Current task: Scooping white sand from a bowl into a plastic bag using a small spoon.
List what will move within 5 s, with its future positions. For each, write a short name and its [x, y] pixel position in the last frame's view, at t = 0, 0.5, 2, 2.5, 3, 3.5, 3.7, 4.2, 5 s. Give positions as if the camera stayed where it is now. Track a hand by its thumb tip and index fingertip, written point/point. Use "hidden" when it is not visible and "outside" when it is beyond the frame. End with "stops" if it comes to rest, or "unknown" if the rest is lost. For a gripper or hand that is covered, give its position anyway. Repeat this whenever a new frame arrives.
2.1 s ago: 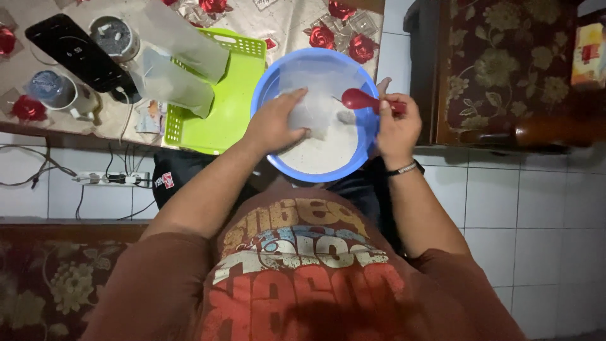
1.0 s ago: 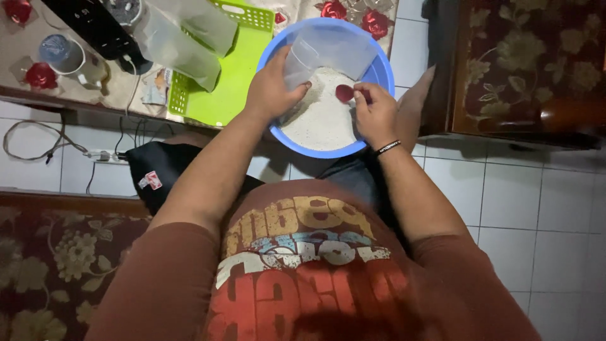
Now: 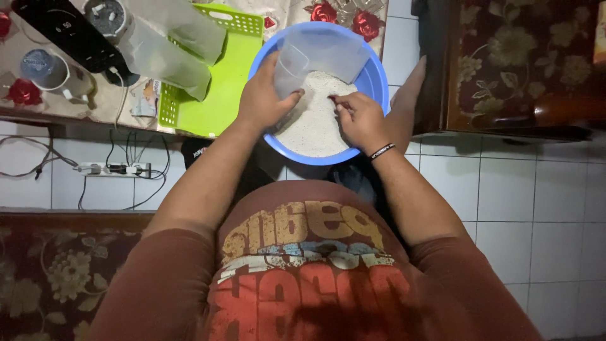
small red plastic spoon: [337, 100] [341, 102] [345, 107] [341, 111] [350, 108] [351, 110] [348, 109] [373, 94] [358, 116]
translucent plastic bag: [290, 76] [290, 77] [280, 74] [283, 73] [309, 90] [313, 92] [311, 92] [319, 96] [317, 98]
left hand: [302, 93]/[282, 53] [293, 95]/[282, 58] [295, 92]/[273, 50] [294, 91]/[274, 55] [303, 111]/[304, 67] [301, 112]/[310, 69] [301, 110]/[309, 68] [302, 114]/[312, 70] [309, 116]/[314, 71]
right hand: [341, 106]/[336, 101] [344, 106]/[338, 100] [358, 103]/[355, 100] [350, 108]/[346, 105] [363, 101]/[359, 99] [363, 98]/[362, 97] [356, 102]/[355, 99] [394, 86]/[391, 87] [371, 109]/[369, 105]

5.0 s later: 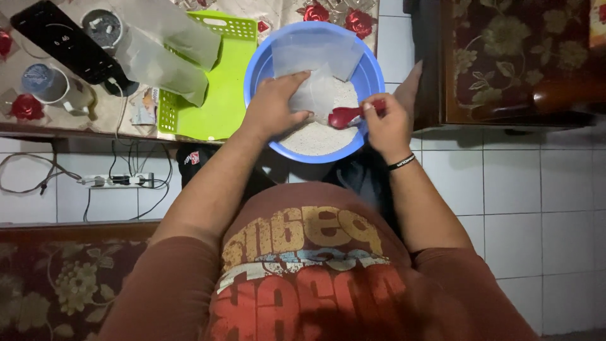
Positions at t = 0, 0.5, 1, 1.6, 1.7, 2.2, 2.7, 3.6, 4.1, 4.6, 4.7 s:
small red plastic spoon: [356, 113] [368, 106] [382, 90] [365, 111] [375, 104] [363, 85] [348, 117] [352, 101] [348, 115] [374, 75] [380, 78]
right hand: [368, 105]/[367, 101] [384, 95]/[382, 96] [400, 86]/[399, 84] [377, 100]/[374, 101] [389, 94]/[387, 94] [381, 83]/[378, 81] [356, 107]/[354, 107] [363, 97]/[362, 93] [359, 105]/[357, 103] [397, 76]/[393, 75] [401, 73]/[399, 72]

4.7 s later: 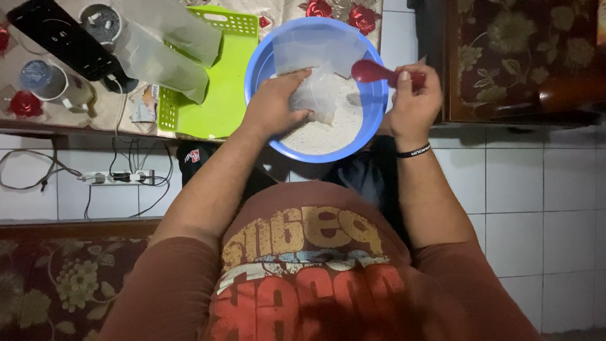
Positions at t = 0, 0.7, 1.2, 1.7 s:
small red plastic spoon: [384, 75] [357, 87] [342, 108] [348, 111]
left hand: [308, 113]/[310, 68] [306, 111]/[304, 65] stops
right hand: [406, 70]/[404, 69] [365, 87]/[362, 83] [353, 103]/[352, 101] [358, 101]/[357, 100]

